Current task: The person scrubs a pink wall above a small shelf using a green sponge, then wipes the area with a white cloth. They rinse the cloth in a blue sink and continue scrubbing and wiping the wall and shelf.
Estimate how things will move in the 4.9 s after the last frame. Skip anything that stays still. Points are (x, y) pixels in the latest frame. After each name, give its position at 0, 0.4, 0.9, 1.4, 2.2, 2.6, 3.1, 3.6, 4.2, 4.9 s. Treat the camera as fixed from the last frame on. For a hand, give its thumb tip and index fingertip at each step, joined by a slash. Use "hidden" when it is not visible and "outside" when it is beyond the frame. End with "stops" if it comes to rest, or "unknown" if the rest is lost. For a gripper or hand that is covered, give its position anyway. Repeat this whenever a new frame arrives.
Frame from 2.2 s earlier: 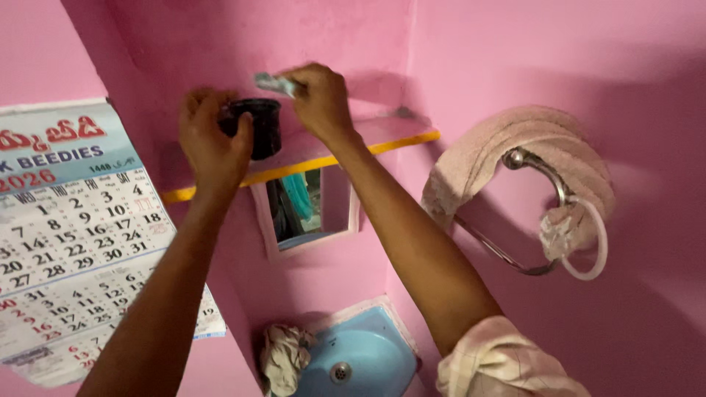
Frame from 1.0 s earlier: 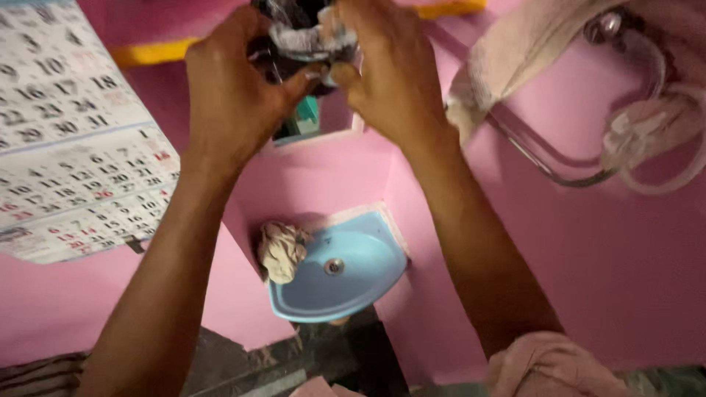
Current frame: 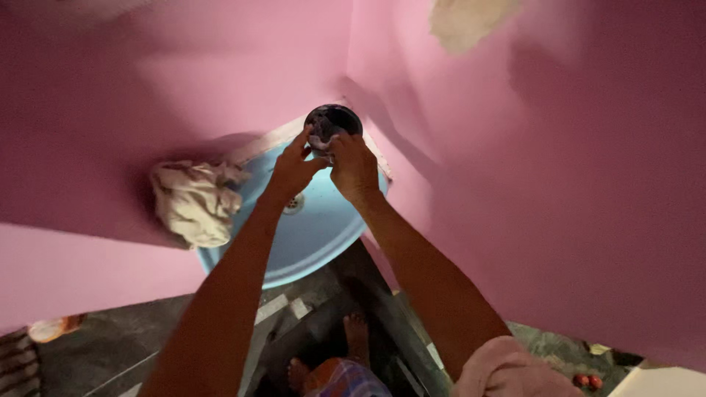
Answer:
black plastic cup: (332, 127) (363, 139) (396, 152) (247, 328) stops
small whitish plastic packet: (324, 137) (335, 149) (335, 158) (327, 168) stops
off-white cleaning cloth: (196, 202) (196, 202) (196, 202) (189, 227) (139, 221) hidden hidden hidden hidden hidden
left hand: (327, 166)/(309, 126) (339, 173)/(330, 144) (339, 184)/(333, 143) (236, 220)/(225, 190) (194, 220)/(179, 201) unknown
right hand: (337, 159)/(333, 147) (337, 168)/(330, 157) (343, 185)/(341, 163) (277, 203)/(278, 193) (147, 199)/(156, 149) unknown

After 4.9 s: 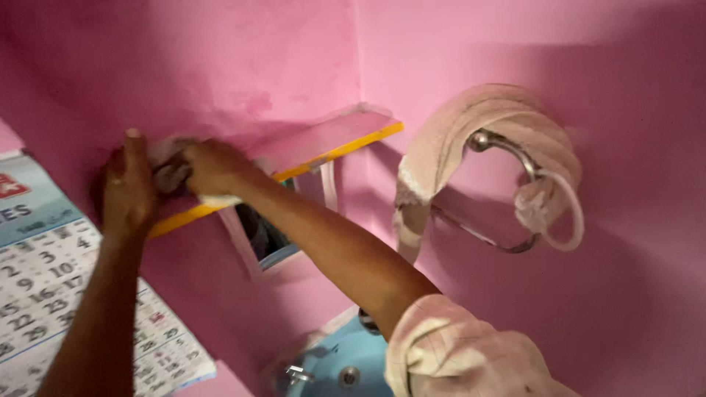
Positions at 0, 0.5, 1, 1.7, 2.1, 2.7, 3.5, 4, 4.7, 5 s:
off-white cleaning cloth: (182, 169) (225, 170) (220, 174) (205, 201) (196, 204) (179, 181) (179, 169) (211, 165) (167, 185) (165, 174)
left hand: (131, 129)/(142, 147) (132, 136)/(122, 121) (135, 141)/(116, 109) (115, 132)/(140, 143) (107, 141)/(123, 128) (95, 140)/(119, 125) (81, 134)/(102, 127) (96, 145)/(95, 105) (57, 144)/(78, 109) (81, 135)/(109, 130)
right hand: (190, 175)/(176, 152) (161, 189)/(150, 167) (154, 198)/(144, 177) (152, 200)/(146, 181) (158, 202)/(152, 186) (169, 183)/(161, 165) (189, 178)/(183, 157) (152, 196)/(151, 179) (165, 200)/(159, 167) (169, 182)/(146, 170)

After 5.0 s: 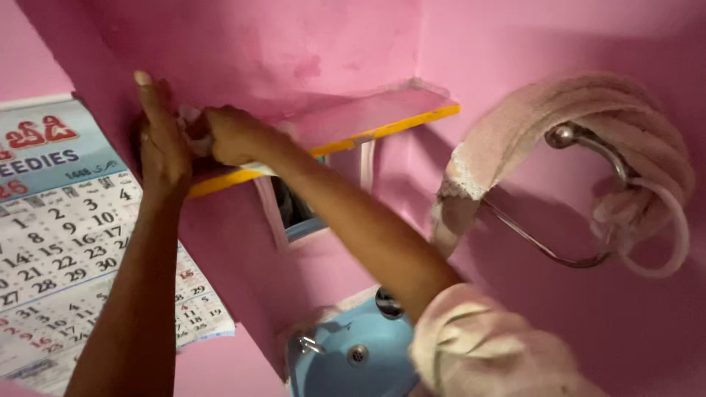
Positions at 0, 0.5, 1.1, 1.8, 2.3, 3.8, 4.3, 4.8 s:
off-white cleaning cloth: (210, 138) (239, 123) (262, 125) (254, 132) (242, 120) (253, 121) (251, 126) (233, 144)
left hand: (140, 88)/(161, 87) (167, 77)/(194, 100) (166, 74)/(192, 92) (181, 88)/(206, 110) (168, 87)/(185, 99) (154, 71)/(206, 94) (160, 79)/(204, 101) (149, 85)/(202, 107)
right hand: (212, 146)/(191, 132) (253, 129)/(248, 125) (223, 138)/(226, 125) (239, 152)/(230, 122) (235, 145)/(226, 123) (249, 136)/(247, 120) (206, 154)/(209, 137) (233, 168)/(230, 154)

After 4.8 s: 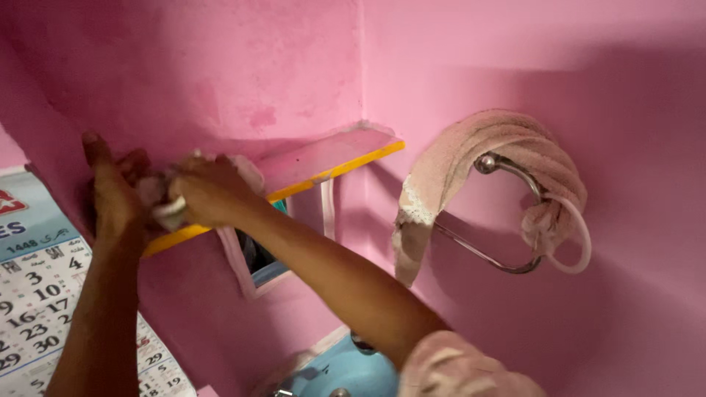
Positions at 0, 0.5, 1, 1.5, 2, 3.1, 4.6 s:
off-white cleaning cloth: (182, 193) (173, 182) (185, 162) (179, 190) (211, 164) (209, 160) (212, 176)
left hand: (87, 144)/(147, 160) (103, 144)/(137, 156) (135, 140)/(141, 136) (100, 135)/(108, 129) (120, 134)/(163, 148) (133, 135)/(155, 146) (133, 145)/(146, 141)
right hand: (184, 217)/(180, 204) (168, 214)/(172, 205) (182, 118)/(179, 116) (144, 213)/(140, 191) (200, 185)/(191, 181) (220, 166)/(210, 160) (177, 210)/(165, 199)

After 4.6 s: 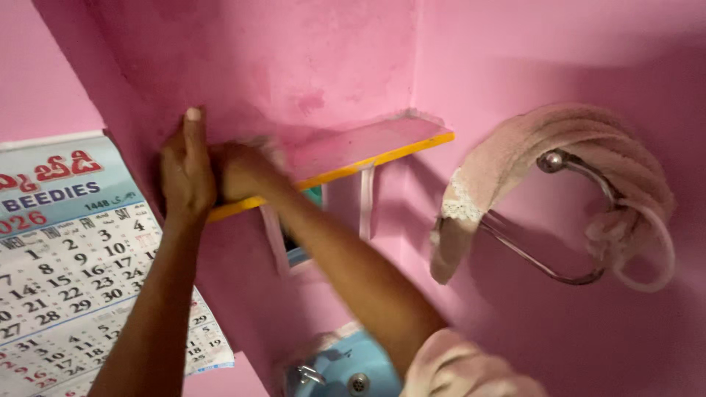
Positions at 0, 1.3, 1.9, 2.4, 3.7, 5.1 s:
off-white cleaning cloth: (259, 154) (279, 142) (250, 173) (331, 158) (422, 129) (442, 131)
left hand: (193, 118)/(203, 115) (229, 121)/(242, 103) (193, 136)/(227, 123) (297, 155)/(288, 142) (348, 118)/(343, 109) (416, 127)/(402, 109)
right hand: (225, 185)/(215, 174) (261, 170)/(260, 153) (257, 199)/(249, 173) (339, 177)/(350, 157) (405, 154)/(420, 137) (410, 163)/(422, 151)

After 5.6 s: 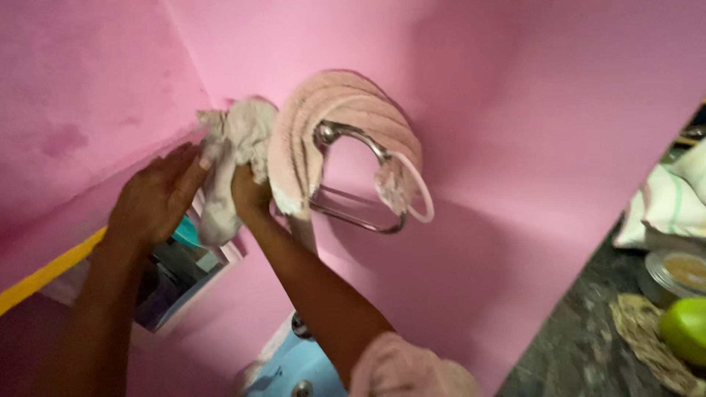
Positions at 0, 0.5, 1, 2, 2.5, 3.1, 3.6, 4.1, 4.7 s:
off-white cleaning cloth: (237, 154) (242, 132) (222, 173) (230, 177) (222, 176) (110, 265) (166, 186) (199, 196) outside
left hand: (201, 164)/(193, 143) (187, 155)/(183, 144) (162, 137)/(174, 137) (131, 134)/(159, 134) (109, 131)/(156, 126) (83, 152)/(108, 143) (73, 173)/(90, 162) (41, 221)/(50, 199) outside
right hand: (236, 162)/(244, 145) (234, 149)/(242, 133) (225, 177)/(232, 161) (211, 178)/(216, 159) (204, 192)/(209, 172) (146, 234)/(150, 210) (220, 167)/(227, 149) (174, 195)/(181, 174) outside

